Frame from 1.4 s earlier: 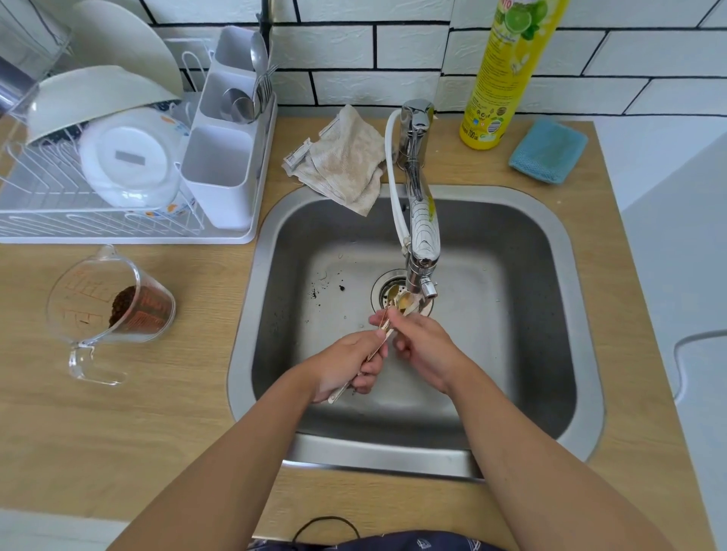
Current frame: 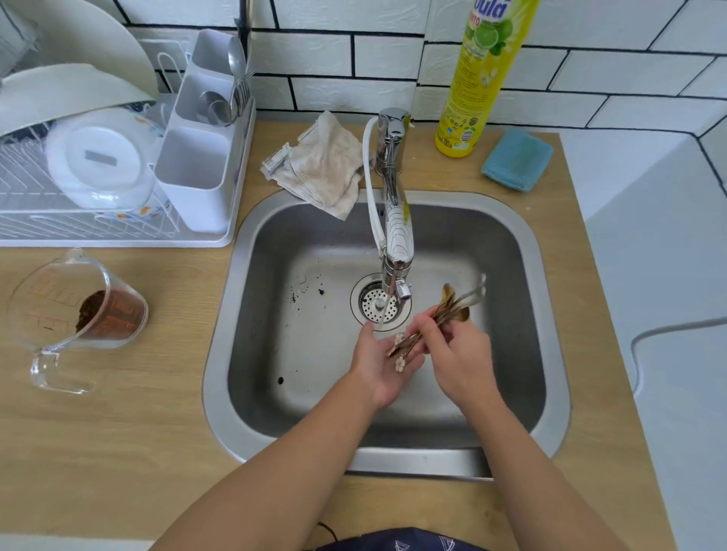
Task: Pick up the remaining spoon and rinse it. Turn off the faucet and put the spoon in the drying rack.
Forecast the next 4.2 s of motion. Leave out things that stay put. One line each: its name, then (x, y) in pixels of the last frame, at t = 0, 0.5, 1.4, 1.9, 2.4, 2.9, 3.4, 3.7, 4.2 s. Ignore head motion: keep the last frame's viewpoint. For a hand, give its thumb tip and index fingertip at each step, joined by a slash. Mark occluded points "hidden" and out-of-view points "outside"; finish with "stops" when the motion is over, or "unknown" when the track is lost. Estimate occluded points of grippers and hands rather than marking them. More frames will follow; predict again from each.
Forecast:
bunch of small gold and silver spoons: (437, 319) (437, 316) (337, 316) (326, 312) (296, 287) (308, 321) (302, 316) (305, 311) (311, 290)
left hand: (374, 321)/(427, 329) (395, 322)/(410, 336) (335, 337)/(334, 356) (323, 331)/(325, 348) (302, 318)/(303, 344) (301, 344)/(300, 353) (287, 346)/(287, 352) (289, 336)/(289, 347) (297, 326)/(301, 337)
right hand: (417, 317)/(412, 334) (420, 312)/(410, 322) (413, 305)/(421, 297) (429, 175)/(388, 117) (476, 279)/(457, 285) (428, 324)/(428, 314) (417, 334)/(423, 315) (417, 343)/(430, 325) (419, 323)/(434, 301)

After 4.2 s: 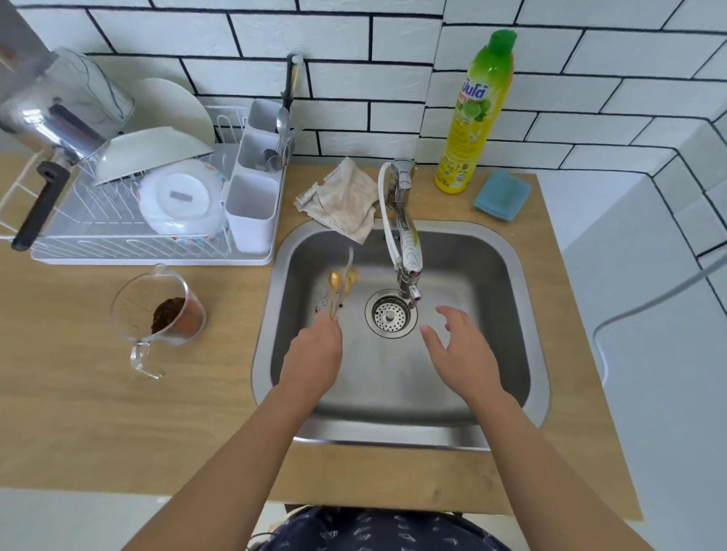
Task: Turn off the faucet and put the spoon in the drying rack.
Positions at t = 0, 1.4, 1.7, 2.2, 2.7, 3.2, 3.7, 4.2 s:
bunch of small gold and silver spoons: (337, 299) (356, 331) (394, 349) (411, 343) (420, 341) (429, 252) (275, 151) (285, 187)
left hand: (326, 328)/(329, 338) (339, 353)/(340, 361) (401, 363)/(398, 379) (343, 322)/(376, 350) (347, 305)/(375, 324) (299, 267)/(319, 263) (198, 149)/(217, 159) (230, 161)/(227, 162)
right hand: (425, 325)/(437, 308) (415, 330)/(418, 342) (386, 334)/(378, 349) (404, 330)/(385, 340) (411, 330)/(393, 340) (411, 242)/(392, 262) (266, 139)/(255, 156) (258, 196)/(263, 196)

